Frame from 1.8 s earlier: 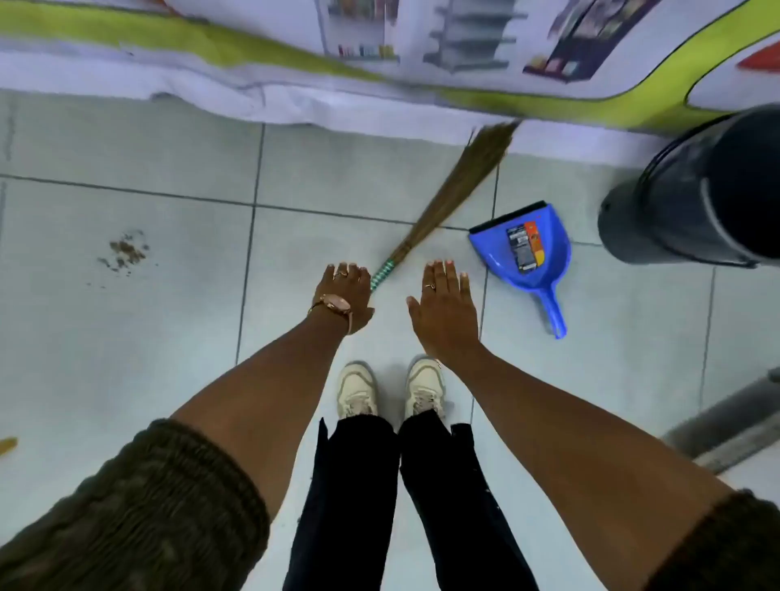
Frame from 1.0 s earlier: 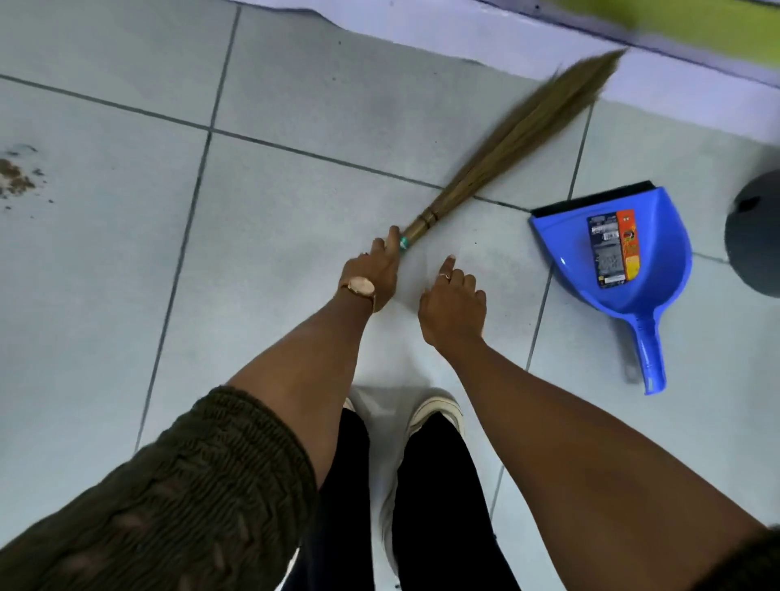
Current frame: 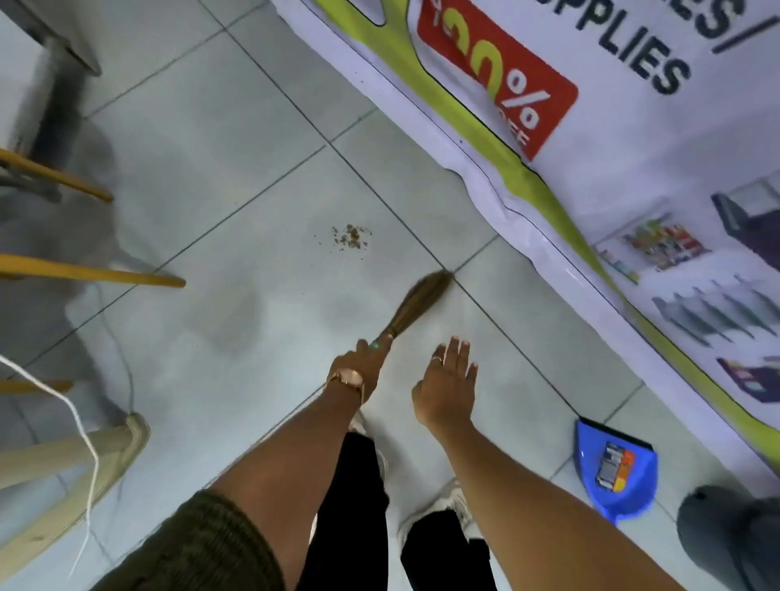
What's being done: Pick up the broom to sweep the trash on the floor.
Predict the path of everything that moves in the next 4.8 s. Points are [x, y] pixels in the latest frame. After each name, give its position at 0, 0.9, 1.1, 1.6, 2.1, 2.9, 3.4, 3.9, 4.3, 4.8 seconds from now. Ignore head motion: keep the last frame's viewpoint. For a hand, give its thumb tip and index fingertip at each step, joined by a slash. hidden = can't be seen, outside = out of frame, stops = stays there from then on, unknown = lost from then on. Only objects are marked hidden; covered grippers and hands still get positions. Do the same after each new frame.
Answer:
grass broom with green striped handle: [399, 324] [316, 269] [333, 274] [317, 300] [240, 306] [301, 271] [312, 235] [258, 296] [282, 344] [317, 296]
left hand: [375, 361]/[387, 329] [315, 310]/[314, 286] [331, 321]/[330, 294] [319, 339]/[315, 323] [259, 346]/[244, 328] [307, 317]/[300, 292] [305, 261]/[306, 250] [265, 356]/[260, 318] [295, 378]/[285, 360] [325, 339]/[317, 315]
right hand: [429, 375]/[447, 340] [366, 306]/[383, 283] [370, 305]/[388, 281] [363, 324]/[378, 299] [347, 329]/[359, 301] [366, 319]/[372, 286] [371, 326]/[380, 292] [356, 330]/[365, 298] [377, 346]/[384, 314] [396, 333]/[406, 303]

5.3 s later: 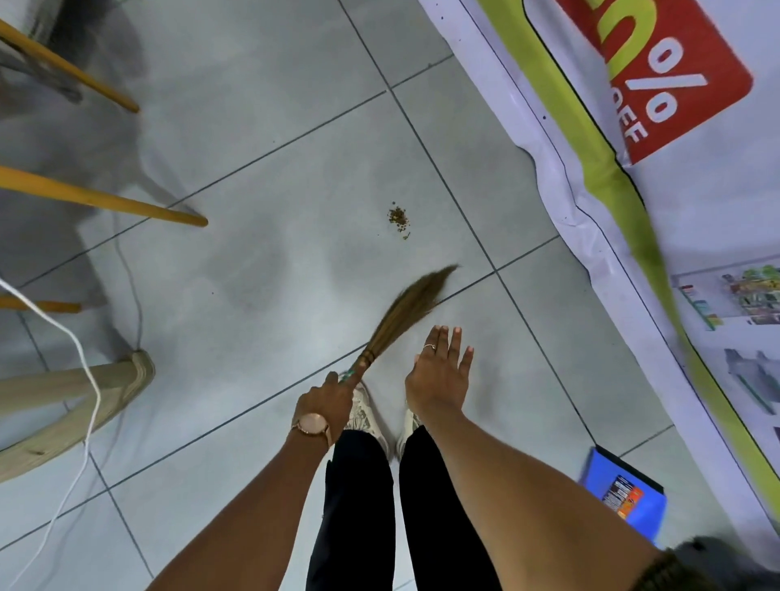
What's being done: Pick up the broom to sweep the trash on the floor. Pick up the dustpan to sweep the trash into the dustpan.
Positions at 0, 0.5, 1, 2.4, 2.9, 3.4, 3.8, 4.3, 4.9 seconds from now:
grass broom with green striped handle: [377, 345] [356, 283] [397, 316] [547, 431] [570, 441] [489, 323] [336, 238] [340, 257] [354, 279]
blue plastic dustpan: [622, 498] [622, 498] [622, 498] [617, 501] [615, 486] [548, 408] [459, 312] [430, 254] [432, 249]
small pile of brown trash crumbs: [399, 218] [398, 215] [399, 216] [399, 216] [399, 216] [399, 216] [399, 216] [399, 216] [406, 236]
left hand: [346, 394]/[361, 356] [333, 322]/[345, 290] [363, 374]/[378, 328] [528, 454]/[508, 441] [548, 467]/[530, 454] [470, 378]/[461, 333] [335, 269]/[323, 242] [330, 283]/[328, 265] [332, 306]/[337, 282]
right hand: [426, 358]/[443, 323] [424, 367]/[445, 334] [469, 425]/[491, 389] [585, 556]/[614, 570] [606, 559]/[615, 555] [584, 473]/[591, 452] [480, 349]/[495, 334] [449, 283]/[457, 279] [456, 286]/[464, 278]

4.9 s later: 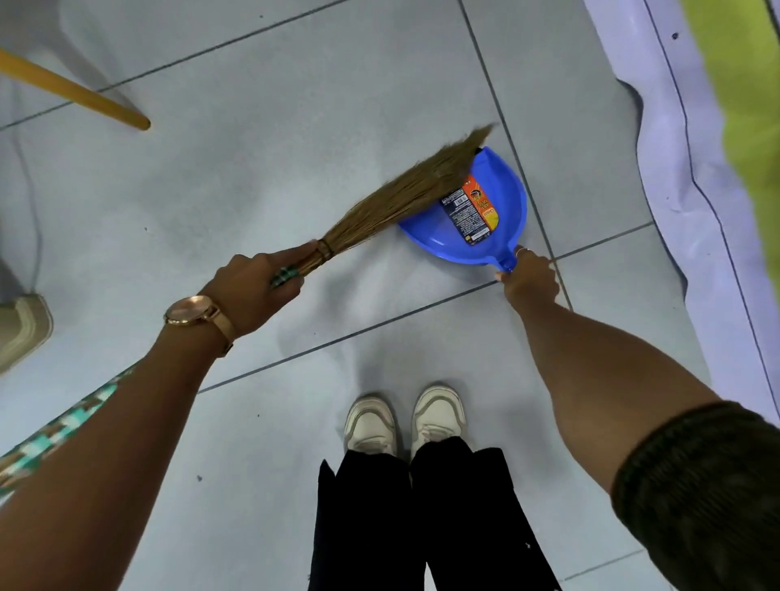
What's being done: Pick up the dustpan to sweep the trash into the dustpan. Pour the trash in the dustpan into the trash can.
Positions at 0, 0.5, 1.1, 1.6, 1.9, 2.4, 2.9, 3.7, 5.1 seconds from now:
grass broom with green striped handle: [344, 235] [340, 228] [368, 334] [326, 256] [368, 326] [404, 361] outside outside outside
blue plastic dustpan: [469, 213] [458, 248] [475, 260] [487, 271] [495, 271] [656, 343] hidden outside hidden
small pile of brown trash crumbs: [434, 189] [438, 215] [454, 229] [467, 241] [494, 250] [561, 270] outside outside hidden
left hand: [299, 275]/[315, 235] [333, 285]/[321, 242] [346, 396]/[338, 340] [326, 281]/[312, 298] [348, 355]/[336, 368] [382, 488]/[357, 375] outside outside outside
right hand: [500, 274]/[513, 263] [476, 312]/[496, 297] [500, 318]/[512, 300] [515, 339]/[525, 324] [514, 340]/[527, 325] [562, 443]/[580, 427] outside outside outside

